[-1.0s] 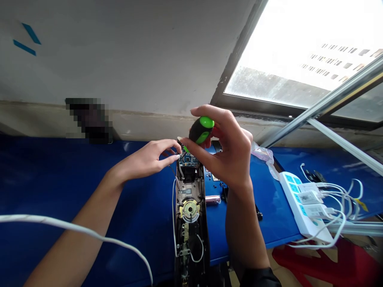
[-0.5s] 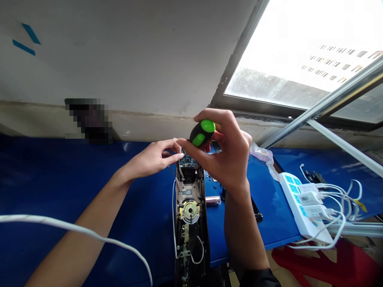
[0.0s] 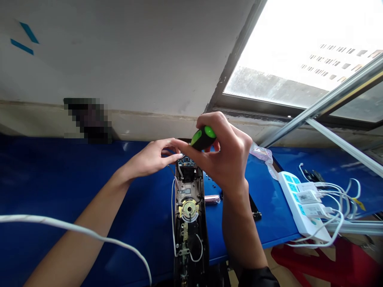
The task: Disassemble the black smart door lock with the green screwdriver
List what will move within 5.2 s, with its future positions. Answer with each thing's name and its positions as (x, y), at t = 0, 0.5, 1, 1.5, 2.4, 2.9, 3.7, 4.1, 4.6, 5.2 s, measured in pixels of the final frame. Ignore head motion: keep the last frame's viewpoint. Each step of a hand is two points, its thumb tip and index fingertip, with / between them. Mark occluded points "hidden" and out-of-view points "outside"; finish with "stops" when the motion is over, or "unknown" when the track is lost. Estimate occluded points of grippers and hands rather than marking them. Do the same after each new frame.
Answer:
green and black screwdriver: (202, 139) (205, 144) (204, 143) (207, 141) (209, 141) (208, 140) (208, 140) (209, 141) (210, 139) (247, 137)
left hand: (185, 157)/(185, 152) (184, 157)/(179, 154) (182, 156)/(178, 154) (182, 157)/(180, 153) (182, 158)/(179, 155) (181, 158)/(180, 156) (182, 158)/(181, 155) (181, 159)/(181, 155) (181, 159)/(180, 155) (193, 167)/(185, 171)
right hand: (179, 138)/(197, 138) (200, 151)/(190, 132) (198, 151)/(190, 135) (196, 143)/(195, 133) (203, 146)/(197, 133) (199, 148)/(198, 134) (197, 148)/(195, 134) (197, 146)/(195, 132) (205, 145)/(198, 128) (231, 139)/(246, 123)

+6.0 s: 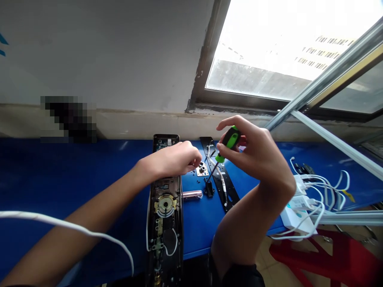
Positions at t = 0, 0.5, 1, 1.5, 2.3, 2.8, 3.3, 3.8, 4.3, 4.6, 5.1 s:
green and black screwdriver: (226, 146) (233, 147) (230, 134) (202, 106) (154, 109) (146, 110) (158, 116) (161, 114) (163, 116) (163, 116) (159, 120)
left hand: (194, 168)/(192, 174) (194, 167)/(196, 173) (191, 153)/(193, 149) (173, 155)/(173, 139) (154, 151)/(160, 137) (157, 152)/(161, 137) (157, 152)/(160, 139) stops
right hand: (221, 149)/(217, 133) (230, 150)/(225, 136) (223, 140)/(224, 118) (194, 110)/(208, 86) (153, 119)/(143, 85) (148, 120)/(131, 91) (152, 120)/(150, 97) (157, 120)/(152, 93) (159, 124)/(152, 99) (160, 125)/(151, 97) (157, 129)/(143, 105)

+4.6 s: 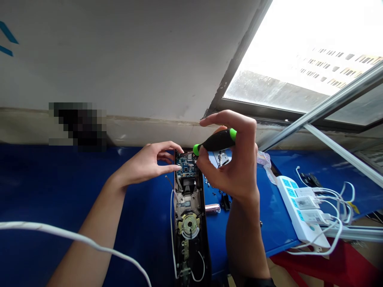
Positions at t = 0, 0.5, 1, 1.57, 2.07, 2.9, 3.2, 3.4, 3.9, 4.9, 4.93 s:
green and black screwdriver: (214, 142) (210, 146) (212, 149) (210, 151) (214, 148) (237, 143) (272, 149) (296, 160) (277, 171) (272, 170) (271, 169)
left hand: (183, 168)/(184, 153) (182, 169)/(183, 154) (183, 168)/(183, 155) (182, 168)/(183, 154) (183, 169)/(184, 153) (186, 167)/(187, 150) (198, 171)/(196, 170) (204, 177)/(200, 177) (223, 185)/(223, 194) (218, 180)/(222, 180) (217, 180)/(221, 179)
right hand: (204, 148)/(208, 122) (200, 151)/(200, 132) (198, 150)/(197, 139) (198, 154)/(197, 145) (207, 156)/(203, 138) (229, 149)/(237, 132) (264, 151)/(280, 133) (285, 163)/(305, 146) (271, 177)/(268, 161) (268, 175)/(265, 160) (267, 175)/(264, 160)

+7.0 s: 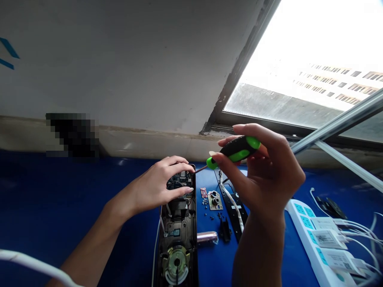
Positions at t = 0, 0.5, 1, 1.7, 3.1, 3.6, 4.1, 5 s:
green and black screwdriver: (232, 152) (225, 155) (225, 155) (229, 155) (233, 158) (233, 159) (235, 159) (310, 182)
left hand: (192, 189)/(195, 172) (193, 189)/(195, 173) (193, 189)/(195, 174) (193, 189)/(195, 173) (193, 192)/(196, 173) (190, 192)/(195, 173) (189, 192)/(195, 173) (197, 187)/(194, 187)
right hand: (215, 159)/(230, 133) (207, 152)/(226, 143) (208, 157)/(218, 142) (213, 163)/(225, 132) (217, 164)/(230, 143) (215, 167)/(230, 141) (218, 161)/(231, 143) unknown

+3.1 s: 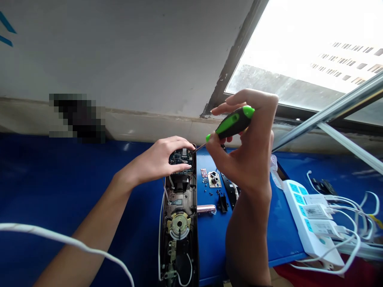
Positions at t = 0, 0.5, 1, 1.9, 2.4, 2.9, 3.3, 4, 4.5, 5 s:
green and black screwdriver: (229, 126) (230, 126) (232, 126) (301, 127) (279, 149) (285, 163) (289, 165) (292, 167) (294, 168) (289, 169)
left hand: (193, 166)/(196, 151) (191, 166)/(195, 151) (190, 167)/(195, 151) (196, 161)/(194, 162) (205, 170)/(211, 167) (224, 180)/(213, 188) (214, 176)/(213, 182) (209, 179)/(214, 184) (207, 181)/(212, 183) (210, 180)/(213, 182)
right hand: (215, 134)/(226, 108) (212, 137)/(226, 108) (215, 132)/(227, 110) (268, 131)/(308, 108) (263, 156)/(274, 132) (267, 163)/(270, 145) (274, 166)/(275, 150) (278, 169)/(277, 152) (277, 168)/(279, 153) (274, 170)/(274, 153)

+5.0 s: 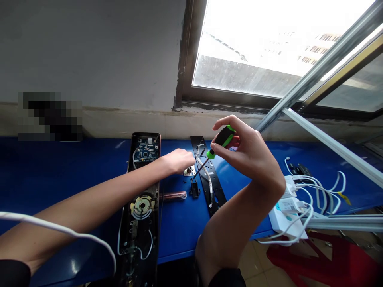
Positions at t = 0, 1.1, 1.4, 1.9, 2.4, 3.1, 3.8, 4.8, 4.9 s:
green and black screwdriver: (220, 143) (168, 153) (177, 184) (169, 199) (166, 184) (163, 188) stops
black smart door lock body: (142, 208) (142, 214) (144, 214) (135, 203) (138, 182) (135, 184) stops
left hand: (181, 168)/(184, 170) (158, 198)/(153, 172) (159, 202)/(156, 171) (152, 191)/(147, 164) (153, 174)/(150, 152) (125, 171)/(128, 173) (119, 171)/(100, 189) (123, 174)/(109, 190) (123, 174)/(111, 189)
right hand: (215, 147)/(214, 133) (167, 158)/(169, 151) (177, 183)/(183, 182) (169, 201)/(169, 194) (159, 183)/(164, 176) (161, 179)/(164, 176) (154, 170)/(159, 167) (163, 163)/(174, 179) (163, 163)/(173, 178)

